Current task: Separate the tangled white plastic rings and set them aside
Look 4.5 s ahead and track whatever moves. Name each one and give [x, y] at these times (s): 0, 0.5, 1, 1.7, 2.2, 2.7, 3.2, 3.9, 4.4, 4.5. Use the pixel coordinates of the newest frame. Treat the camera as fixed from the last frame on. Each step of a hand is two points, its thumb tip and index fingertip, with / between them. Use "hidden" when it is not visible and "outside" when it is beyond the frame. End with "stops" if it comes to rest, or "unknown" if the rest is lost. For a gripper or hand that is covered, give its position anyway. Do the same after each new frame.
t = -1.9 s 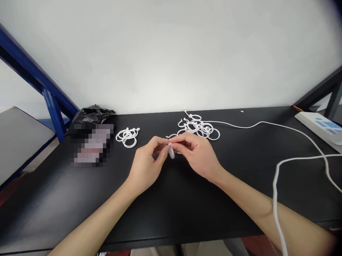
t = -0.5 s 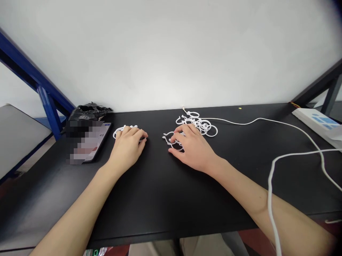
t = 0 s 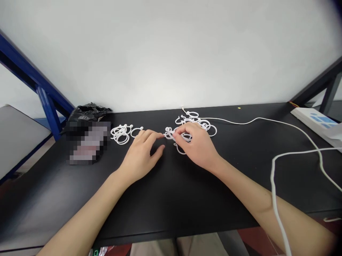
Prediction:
white plastic ring: [169, 134] [164, 141] [161, 140] [166, 144] [169, 145] [165, 143] [165, 142] [156, 139] hidden hidden
white plastic ring: hidden [171, 133] [175, 146] [174, 146] [170, 146] [166, 147] [166, 147] [166, 147] [163, 140] [163, 137]
left hand: [162, 145]/[164, 137] [163, 142]/[162, 145] [157, 139]/[157, 140] [164, 141]/[164, 136] [165, 142]/[166, 136] [165, 142]/[164, 135] [165, 143]/[163, 141] [158, 137]/[159, 137] [154, 138]/[155, 132] [158, 140]/[158, 134]
right hand: [175, 134]/[176, 138] [173, 132]/[174, 137] [175, 134]/[176, 142] [172, 133]/[172, 141] [172, 135]/[169, 140] [168, 142]/[164, 138] [169, 141]/[164, 141] [169, 142]/[164, 137] [167, 145]/[165, 146] [168, 143]/[165, 142]

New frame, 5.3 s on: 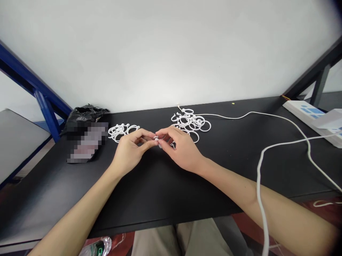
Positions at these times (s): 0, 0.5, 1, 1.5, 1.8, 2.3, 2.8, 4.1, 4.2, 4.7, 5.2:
white plastic ring: [158, 141] [158, 141] [159, 145] [158, 139] [140, 131] hidden hidden hidden hidden hidden hidden
white plastic ring: hidden hidden hidden hidden hidden [174, 121] [152, 130] [148, 131] [140, 130] hidden hidden
left hand: [158, 141]/[155, 138] [158, 140]/[155, 138] [158, 142]/[157, 143] [162, 144]/[161, 136] [144, 134]/[144, 128] [152, 134]/[153, 132] [153, 133]/[153, 134] [150, 134]/[150, 137] [144, 132]/[143, 135] [147, 134]/[148, 137] [149, 137]/[150, 139]
right hand: [160, 140]/[156, 137] [161, 140]/[157, 139] [163, 141]/[159, 144] [162, 137]/[158, 137] [180, 124]/[181, 119] [175, 125]/[173, 124] [162, 139]/[159, 135] [171, 129]/[168, 119] [180, 122]/[177, 115] [180, 124]/[179, 123] [178, 123]/[178, 123]

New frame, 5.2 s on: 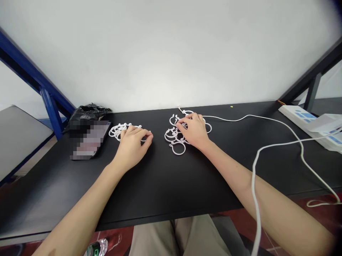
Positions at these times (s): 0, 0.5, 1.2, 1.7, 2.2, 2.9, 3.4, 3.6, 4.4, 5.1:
white plastic ring: [176, 121] [178, 123] [178, 122] [158, 129] [161, 135] [158, 137] [158, 139] [158, 139] [144, 135] hidden
white plastic ring: [178, 148] [178, 148] [178, 148] [178, 148] [178, 148] [178, 148] [178, 148] [178, 148] [175, 146] [163, 140]
left hand: [151, 136]/[151, 139] [152, 136]/[152, 140] [152, 138]/[153, 140] [157, 137]/[159, 135] [156, 139]/[162, 142] [159, 143]/[161, 129] [162, 145]/[162, 132] [161, 143]/[161, 132] [149, 135]/[151, 131] [166, 151]/[163, 133]
right hand: [179, 124]/[178, 124] [179, 127]/[178, 127] [178, 125]/[179, 126] [161, 140]/[161, 135] [168, 133]/[162, 123] [167, 134]/[159, 133] [167, 133]/[161, 134] [167, 134]/[160, 135] [169, 145]/[174, 144] [164, 135]/[160, 131]

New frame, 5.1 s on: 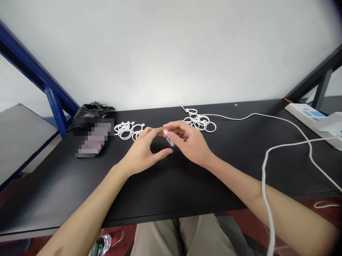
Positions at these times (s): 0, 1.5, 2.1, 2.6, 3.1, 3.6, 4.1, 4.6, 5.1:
white plastic ring: [169, 138] [159, 137] [148, 131] hidden hidden hidden hidden hidden hidden
white plastic ring: hidden hidden [174, 133] [165, 132] [167, 140] [178, 142] [166, 134] [161, 135] [160, 136]
left hand: [170, 149]/[167, 131] [165, 136]/[164, 131] [153, 134]/[150, 122] [160, 139]/[162, 131] [161, 138]/[165, 138] [165, 142]/[168, 139] [162, 132]/[164, 136] [158, 130]/[159, 135] [157, 130]/[159, 128]
right hand: [168, 133]/[164, 129] [170, 133]/[163, 134] [172, 134]/[171, 131] [171, 133]/[169, 134] [173, 129]/[169, 130] [177, 124]/[174, 129] [163, 143]/[165, 141] [173, 135]/[164, 130] [169, 134]/[165, 133]

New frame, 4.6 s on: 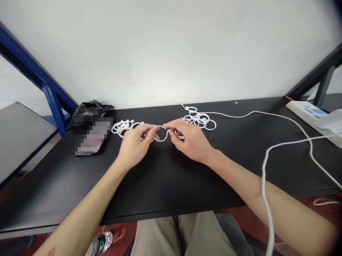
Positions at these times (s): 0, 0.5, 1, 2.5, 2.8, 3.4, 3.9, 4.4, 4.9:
white plastic ring: [161, 134] [160, 135] [159, 137] [163, 134] [161, 134] [162, 138] [146, 132] hidden hidden
white plastic ring: hidden hidden hidden hidden hidden hidden [179, 130] [170, 129] [164, 131]
left hand: [158, 128]/[159, 133] [157, 129]/[158, 126] [164, 142]/[163, 129] [163, 137]/[164, 133] [163, 139]/[163, 139] [167, 141]/[164, 126] [152, 132]/[147, 120] [157, 135]/[157, 127] [166, 140]/[164, 128]
right hand: [172, 133]/[163, 128] [169, 133]/[164, 132] [167, 134]/[162, 134] [169, 130]/[168, 133] [168, 136]/[164, 132] [170, 131]/[164, 134] [179, 123]/[177, 126] [173, 131]/[173, 133] [166, 134]/[165, 133]

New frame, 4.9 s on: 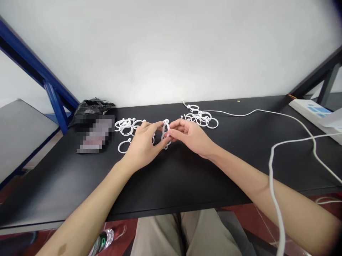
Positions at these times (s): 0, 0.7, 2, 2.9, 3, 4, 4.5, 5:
white plastic ring: [166, 129] [167, 131] [157, 125] hidden hidden hidden hidden hidden
white plastic ring: [167, 142] [169, 138] [177, 133] [165, 134] [165, 134] hidden hidden hidden
white plastic ring: hidden hidden hidden hidden hidden [176, 135] [165, 135] [152, 125]
left hand: [169, 138]/[166, 126] [169, 139]/[166, 128] [161, 133]/[157, 120] [168, 141]/[169, 126] [168, 140]/[168, 127] [162, 135]/[163, 124] [169, 141]/[168, 128] [158, 130]/[154, 119]
right hand: [169, 131]/[168, 131] [168, 134]/[165, 136] [176, 128]/[181, 133] [172, 130]/[167, 130] [172, 131]/[168, 132] [173, 136]/[170, 134] [169, 131]/[169, 132] [183, 115]/[182, 114]

